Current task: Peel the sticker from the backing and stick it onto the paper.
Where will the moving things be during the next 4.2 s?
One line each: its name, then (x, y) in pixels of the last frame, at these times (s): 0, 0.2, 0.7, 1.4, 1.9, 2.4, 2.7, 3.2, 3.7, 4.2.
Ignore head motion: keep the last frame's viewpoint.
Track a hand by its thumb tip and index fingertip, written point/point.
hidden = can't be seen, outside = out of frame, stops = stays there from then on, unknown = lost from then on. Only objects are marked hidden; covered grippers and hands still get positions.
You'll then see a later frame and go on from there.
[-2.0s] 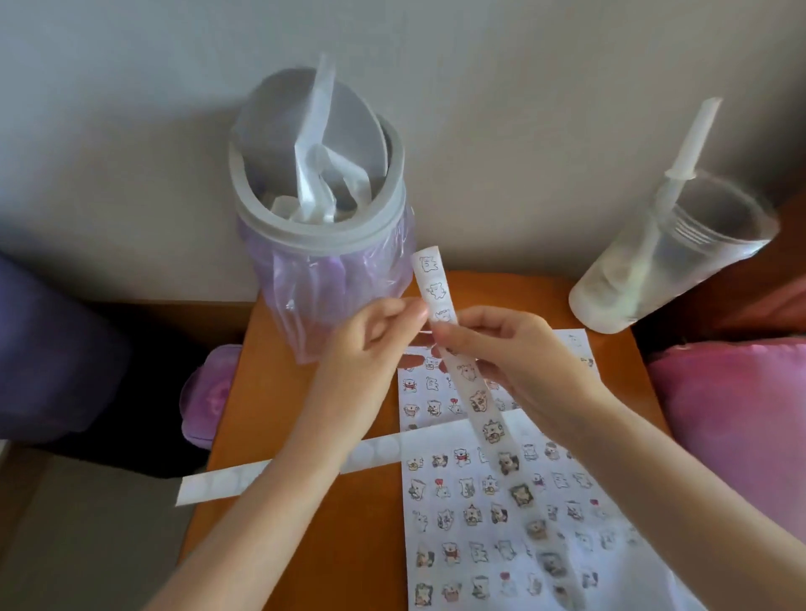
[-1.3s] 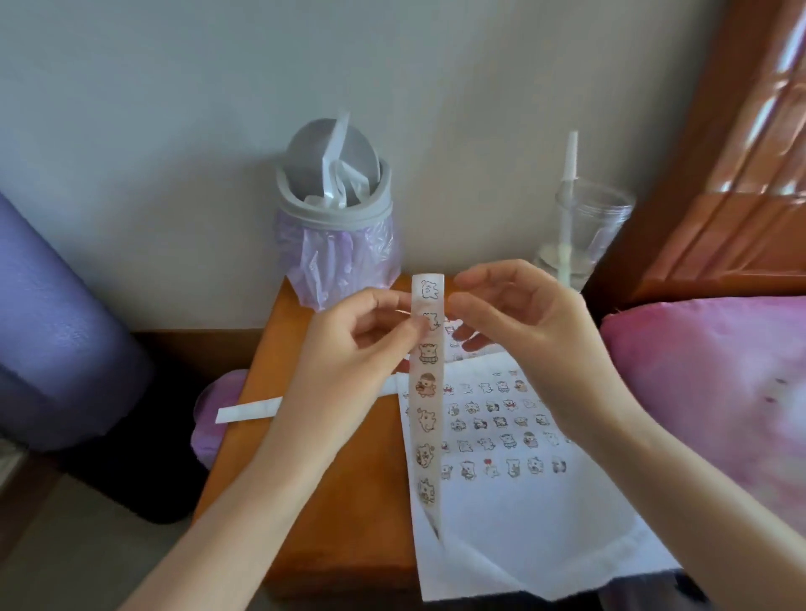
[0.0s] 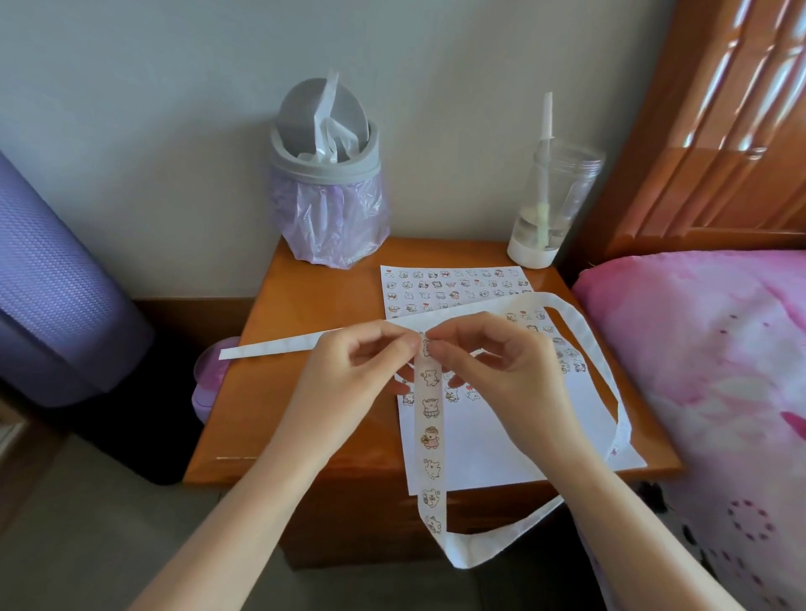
long white sticker backing strip: (469, 551) (472, 543) (475, 553) (486, 552) (514, 553) (516, 555) (503, 540) (517, 548) (517, 541) (517, 538)
round cartoon sticker: (428, 346) (432, 349) (434, 356) (438, 360) (437, 361) (508, 347) (552, 369) (549, 388) stops
left hand: (415, 332)/(433, 345) (420, 334)/(437, 346) (428, 339)/(441, 349) (433, 344)/(448, 356) (430, 339)/(444, 356) (428, 345)/(441, 358) (442, 359)/(450, 362) (440, 369)/(446, 381) stops
right hand: (432, 346)/(427, 339) (437, 349)/(435, 342) (440, 353)/(439, 352) (443, 355)/(450, 357) (438, 356)/(448, 355) (515, 346)/(515, 335) (558, 364)/(552, 363) (550, 379)/(546, 380) stops

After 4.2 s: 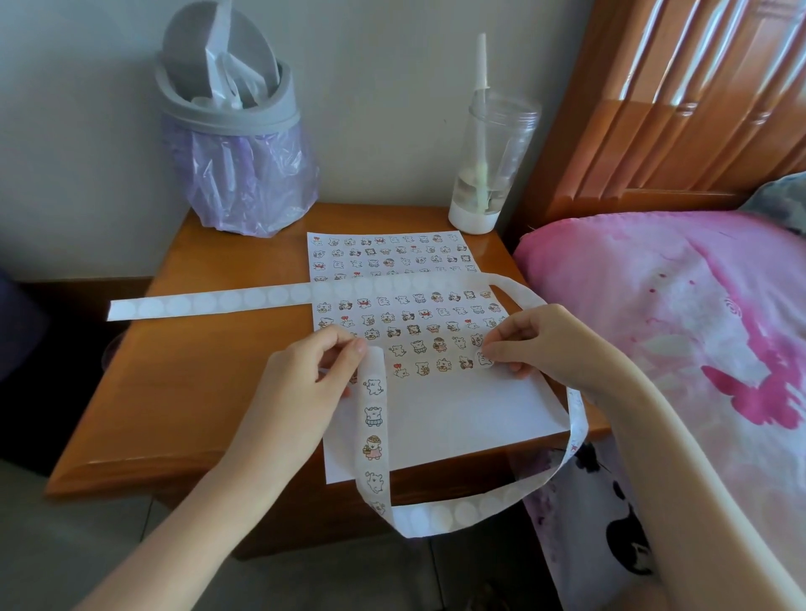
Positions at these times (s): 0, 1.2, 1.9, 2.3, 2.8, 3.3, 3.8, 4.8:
long white sticker backing strip: (443, 517) (440, 522) (435, 530) (454, 517) (481, 511) (490, 506) (483, 499) (482, 498)
round cartoon sticker: (484, 358) (466, 361) stops
round white cartoon sticker: (373, 385) (373, 385) (373, 385) (392, 345) (396, 349) (432, 329) (512, 342) (506, 356)
left hand: (365, 342)/(373, 354) (361, 334)/(369, 340) (366, 308)/(380, 317) (386, 319)/(402, 337) (390, 326)/(406, 335) (380, 329)/(397, 343) (403, 344)/(412, 361) (404, 353)/(411, 368)
right hand: (479, 349)/(477, 349) (473, 298)/(471, 305) (388, 353)/(393, 340) (405, 340)/(399, 329) (403, 342)/(399, 330) (438, 323)/(436, 321) (510, 335)/(508, 341) (501, 347)/(499, 347)

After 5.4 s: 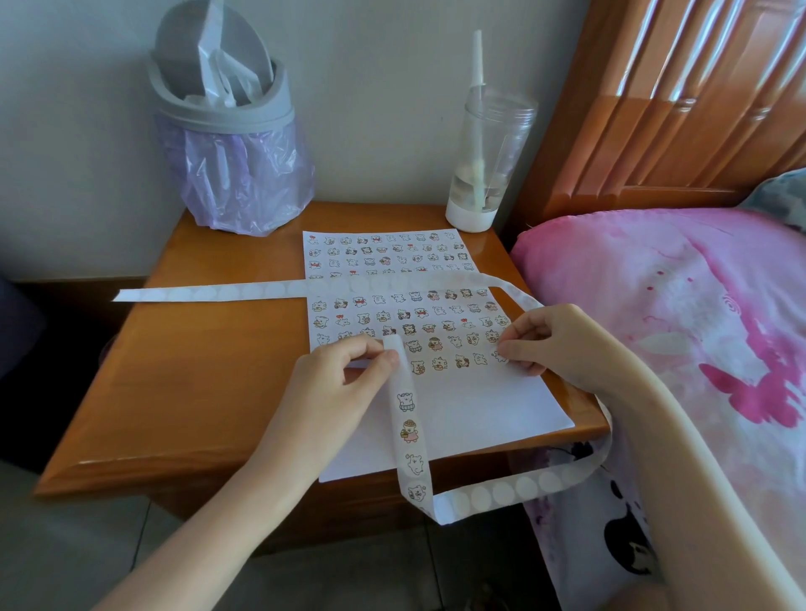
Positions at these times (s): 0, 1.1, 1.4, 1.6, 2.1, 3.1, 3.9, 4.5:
long white sticker backing strip: (476, 499) (477, 496) (484, 489) (487, 489) (492, 487) (496, 488) (499, 495) (495, 495)
round white cartoon sticker: (500, 355) (479, 357) stops
round cartoon animal sticker: (405, 402) (405, 402) (405, 402) (405, 402) (406, 362) (508, 311) (521, 346) (517, 350)
left hand: (399, 353)/(408, 367) (392, 346)/(404, 356) (380, 323)/(395, 338) (378, 316)/(396, 333) (395, 325)/(419, 352) (408, 346)/(421, 367) (425, 372)/(437, 385) (426, 378)/(433, 387)
right hand: (495, 346)/(494, 347) (490, 319)/(492, 319) (401, 353)/(400, 336) (403, 361)/(401, 339) (413, 354)/(407, 343) (514, 311)/(510, 311) (520, 335)/(518, 340) (513, 338)/(513, 343)

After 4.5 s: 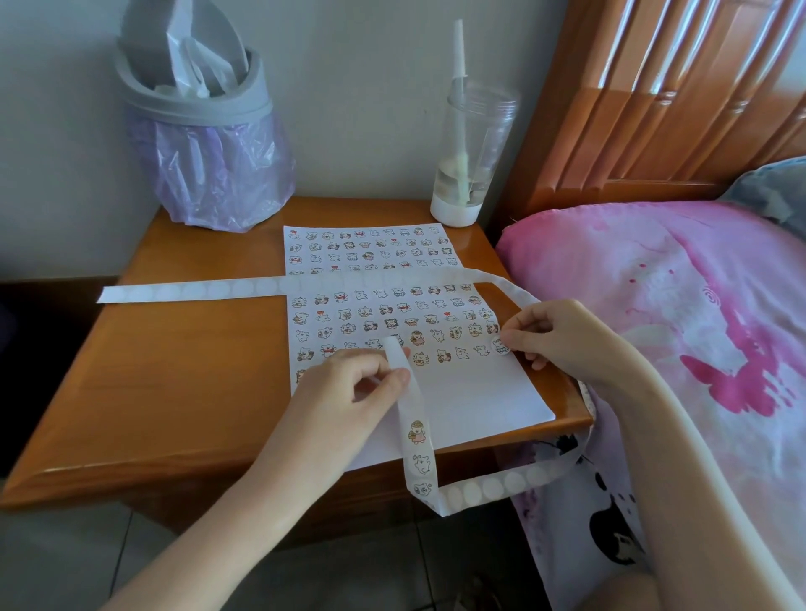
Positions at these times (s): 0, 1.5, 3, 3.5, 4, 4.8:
long white sticker backing strip: (479, 491) (476, 485) (442, 478) (410, 484) (364, 493) (352, 491)
round cartoon animal sticker: (501, 345) (478, 348) stops
round red cartoon sticker: (417, 432) (417, 432) (359, 365) (345, 360) (308, 388) (304, 397)
left hand: (409, 374)/(416, 384) (405, 358)/(412, 380) (349, 336)/(367, 352) (278, 365)/(296, 376) (273, 393)/(289, 396) (268, 394)/(283, 402)
right hand: (498, 333)/(498, 338) (482, 311)/(485, 313) (363, 358)/(361, 352) (349, 350)/(346, 352) (303, 379)/(308, 382) (301, 385)/(304, 386)

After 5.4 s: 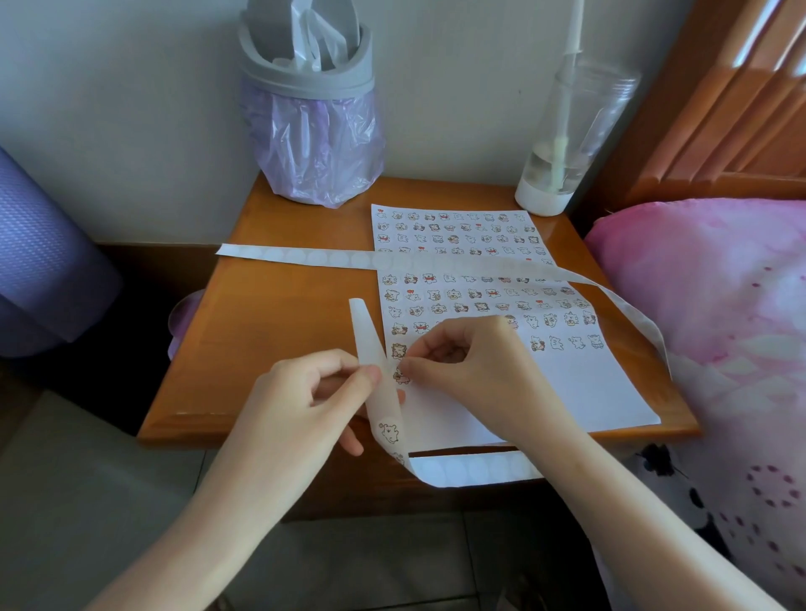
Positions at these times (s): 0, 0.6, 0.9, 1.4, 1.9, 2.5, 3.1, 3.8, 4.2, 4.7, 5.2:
long white sticker backing strip: (453, 470) (452, 470) (457, 469) (471, 470) (476, 471) (489, 478) (481, 481) (480, 481) (480, 480) (479, 480) (442, 453)
round white cartoon sticker: (389, 432) (389, 432) (389, 432) (389, 432) (411, 391) (451, 351) (430, 368) (428, 370) (427, 370) (423, 370) hidden
left hand: (376, 367)/(387, 374) (376, 367)/(386, 373) (375, 358)/(388, 367) (384, 342)/(413, 362) (399, 360)/(408, 385) (387, 368)/(395, 383) (388, 369)/(395, 381) (387, 369)/(393, 378) (389, 370)/(393, 378) (391, 370)/(392, 380) (380, 348)/(394, 367)
right hand: (398, 361)/(401, 363) (394, 354)/(416, 343) (406, 334)/(415, 336) (399, 391)/(400, 380) (408, 388)/(407, 380) (449, 339)/(446, 339) (423, 355)/(428, 356) (422, 357)/(427, 358) (419, 359)/(426, 361) (413, 358)/(437, 343) (397, 409)/(397, 403)

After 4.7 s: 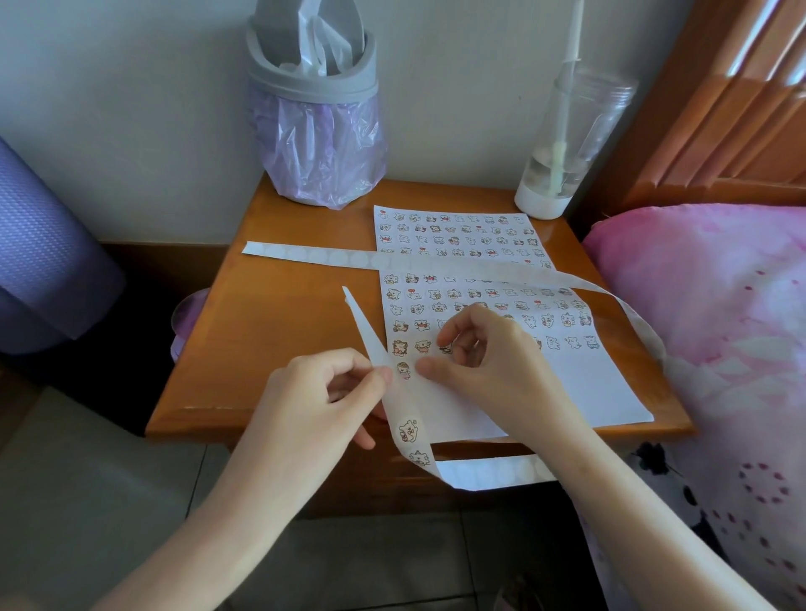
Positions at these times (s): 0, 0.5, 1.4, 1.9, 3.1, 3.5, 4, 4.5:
long white sticker backing strip: (479, 474) (443, 447) (502, 477) (494, 475) (505, 488) stops
round cartoon cat sticker: (408, 431) (408, 431) (424, 395) (426, 389) (451, 367) stops
left hand: (393, 367)/(394, 377) (383, 345)/(396, 364) (414, 365)/(426, 393) (405, 362)/(418, 388) (405, 371)/(415, 374) stops
right hand: (414, 356)/(438, 342) (400, 404)/(399, 397) (424, 384)/(419, 376) (426, 378)/(427, 380) (446, 357)/(451, 358) (448, 357)/(451, 358) (444, 360)/(451, 361) (453, 345)/(461, 338)

